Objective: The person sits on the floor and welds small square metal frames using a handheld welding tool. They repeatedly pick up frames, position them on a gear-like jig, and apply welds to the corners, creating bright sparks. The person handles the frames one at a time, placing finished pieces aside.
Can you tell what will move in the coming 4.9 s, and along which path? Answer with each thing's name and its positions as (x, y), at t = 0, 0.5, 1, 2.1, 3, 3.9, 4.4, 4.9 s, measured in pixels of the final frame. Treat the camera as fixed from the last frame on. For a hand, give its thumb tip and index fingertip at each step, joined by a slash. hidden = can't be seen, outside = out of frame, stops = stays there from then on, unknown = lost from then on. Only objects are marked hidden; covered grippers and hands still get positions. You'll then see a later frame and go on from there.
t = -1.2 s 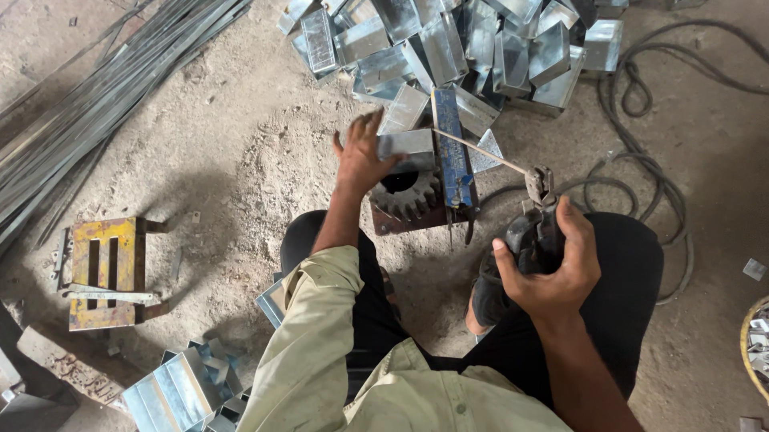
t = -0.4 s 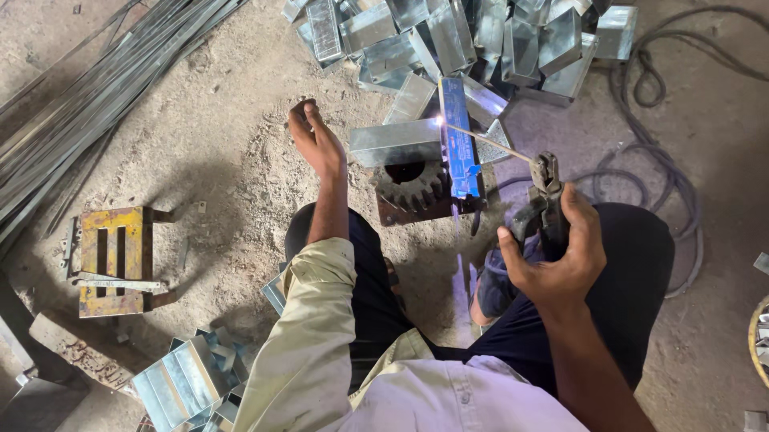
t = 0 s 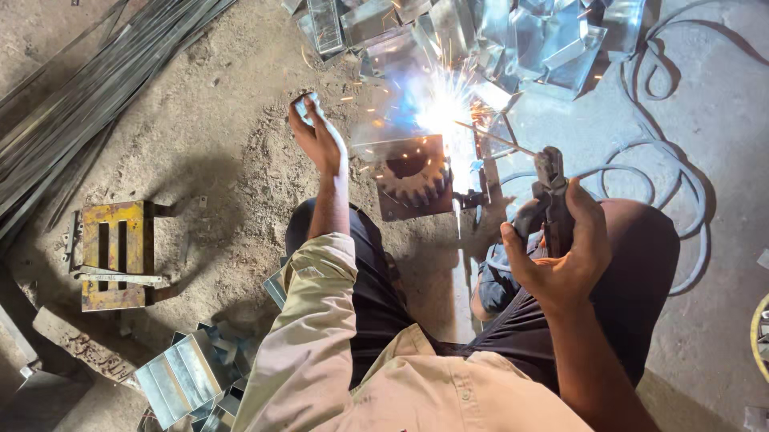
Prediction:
welding electrode holder with rod: (553, 199) (571, 197) (569, 199) (542, 202) (545, 202) (548, 200) (565, 198) (567, 197)
rectangular galvanized metal frame: (395, 134) (395, 134) (394, 118) stops
left hand: (305, 100)/(309, 96) (405, 124)/(378, 92) (391, 119)/(388, 114) (350, 136)/(352, 143) (343, 138)/(349, 141) (346, 136)/(348, 137) (377, 121)/(382, 124) (406, 148)/(405, 135)
right hand: (508, 223)/(573, 184) (520, 220)/(593, 185) (518, 225)/(588, 188) (501, 228)/(559, 191) (501, 227)/(561, 190) (504, 228)/(566, 189) (515, 224)/(584, 188) (516, 224)/(585, 186)

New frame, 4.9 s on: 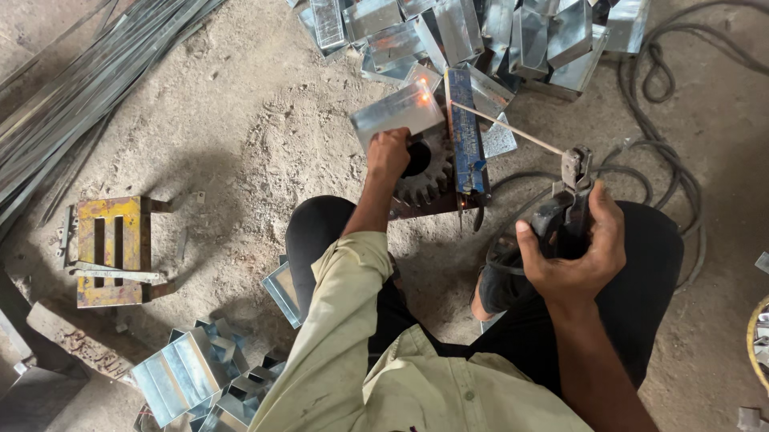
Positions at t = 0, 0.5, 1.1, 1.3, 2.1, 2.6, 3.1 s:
welding electrode holder with rod: (577, 198) (568, 199) (549, 195) (545, 192) (545, 191) (546, 186) (567, 187)
left hand: (409, 143)/(408, 129) (397, 116)/(406, 110) (398, 114)/(396, 101) (394, 124)/(390, 95) (308, 94)/(300, 85) (302, 95)/(294, 84) (289, 94)/(283, 85)
right hand: (523, 224)/(595, 188) (516, 224)/(588, 187) (501, 217)/(564, 183) (498, 214)/(562, 180) (500, 212)/(562, 178) (498, 211)/(564, 177) (512, 210)/(583, 177)

